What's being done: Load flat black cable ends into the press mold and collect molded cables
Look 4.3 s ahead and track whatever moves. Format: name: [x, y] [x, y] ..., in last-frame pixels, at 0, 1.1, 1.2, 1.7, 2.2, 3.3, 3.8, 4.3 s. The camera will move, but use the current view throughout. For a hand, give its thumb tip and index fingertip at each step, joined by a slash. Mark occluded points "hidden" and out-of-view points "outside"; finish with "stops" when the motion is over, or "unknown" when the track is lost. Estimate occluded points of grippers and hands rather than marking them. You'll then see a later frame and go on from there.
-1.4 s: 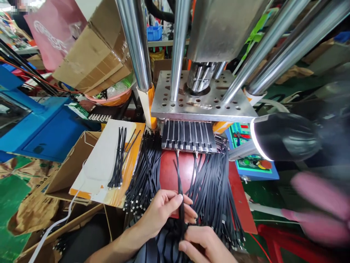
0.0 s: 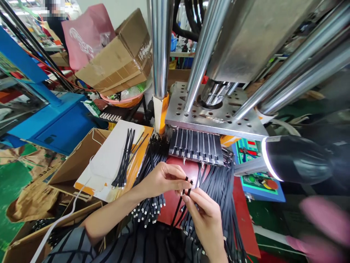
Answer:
pair of flat black cables: [183, 199] [179, 137] [178, 139] [178, 139] stops
pair of flat black cables: hidden hidden hidden hidden hidden hidden [171, 187] [182, 201]
left hand: [193, 187]/[190, 188] [171, 157]/[177, 147] [171, 160]/[178, 150] [176, 164]/[180, 150] [182, 156]/[182, 141] [156, 170]/[153, 172] [176, 187]/[171, 197] [186, 215]/[179, 221]
right hand: [184, 196]/[182, 202] [175, 137]/[180, 144] [176, 136]/[180, 144] [177, 136]/[181, 140] [190, 147]/[182, 139] [196, 197]/[203, 202] [196, 207]/[197, 216] [183, 227]/[186, 236]

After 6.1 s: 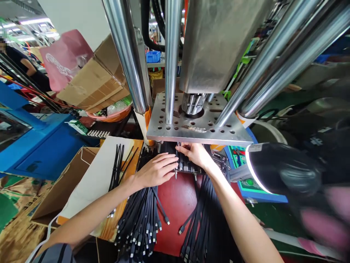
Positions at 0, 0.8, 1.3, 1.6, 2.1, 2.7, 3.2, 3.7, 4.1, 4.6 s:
pair of flat black cables: hidden hidden hidden hidden [156, 224] [179, 222] [179, 230] [178, 224] [183, 219] [181, 150]
left hand: [173, 169]/[179, 162] [184, 178]/[182, 159] [180, 142]/[181, 139] [152, 189]/[157, 189] [160, 223]/[167, 225] [183, 238]/[192, 253] [188, 214]/[190, 212] [189, 213]/[193, 219] [195, 210]/[195, 220] [183, 146]/[181, 150]
right hand: [175, 146]/[182, 154] [190, 158]/[181, 152] [187, 134]/[182, 128] [171, 204]/[168, 201] [182, 241]/[185, 247] outside [177, 231]/[177, 246] [177, 223]/[173, 228] [180, 217]/[182, 233] [194, 180]/[205, 192]

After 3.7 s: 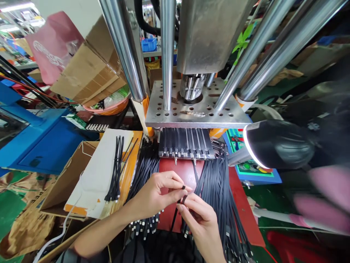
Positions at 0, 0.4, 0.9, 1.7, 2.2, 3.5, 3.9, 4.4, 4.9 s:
pair of flat black cables: [180, 203] [184, 198] [181, 137] [190, 142] stops
left hand: [190, 191]/[193, 197] [195, 188]/[195, 198] [183, 133]/[181, 137] [193, 168]/[193, 151] [199, 170]/[195, 148] [160, 183]/[154, 191] [186, 213]/[178, 218] [188, 203]/[189, 214] [186, 217]/[186, 216]
right hand: [179, 203]/[175, 207] [181, 197]/[183, 211] [194, 163]/[205, 174] [191, 137]/[192, 139] [202, 145]/[194, 142] [196, 199]/[200, 203] [196, 203]/[197, 210] [188, 226]/[191, 239] [186, 203]/[185, 215]

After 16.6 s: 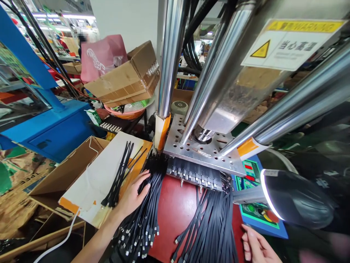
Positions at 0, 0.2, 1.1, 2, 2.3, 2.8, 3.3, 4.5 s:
bunch of molded black cables: hidden hidden [194, 167] [188, 161] [198, 176] [188, 238] outside [119, 175]
black plastic molding runner: hidden hidden hidden hidden [217, 185] [201, 227] hidden hidden
left hand: [148, 184]/[151, 174] [147, 183]/[151, 176] [147, 183]/[151, 175] [146, 183]/[150, 175] [157, 195]/[159, 172] outside outside [137, 209]/[141, 206]
right hand: [247, 229]/[241, 226] [247, 229]/[242, 226] [241, 226]/[236, 223] [199, 153]/[196, 154] [231, 208]/[225, 197] [222, 235]/[219, 219] outside [157, 231]/[155, 226]

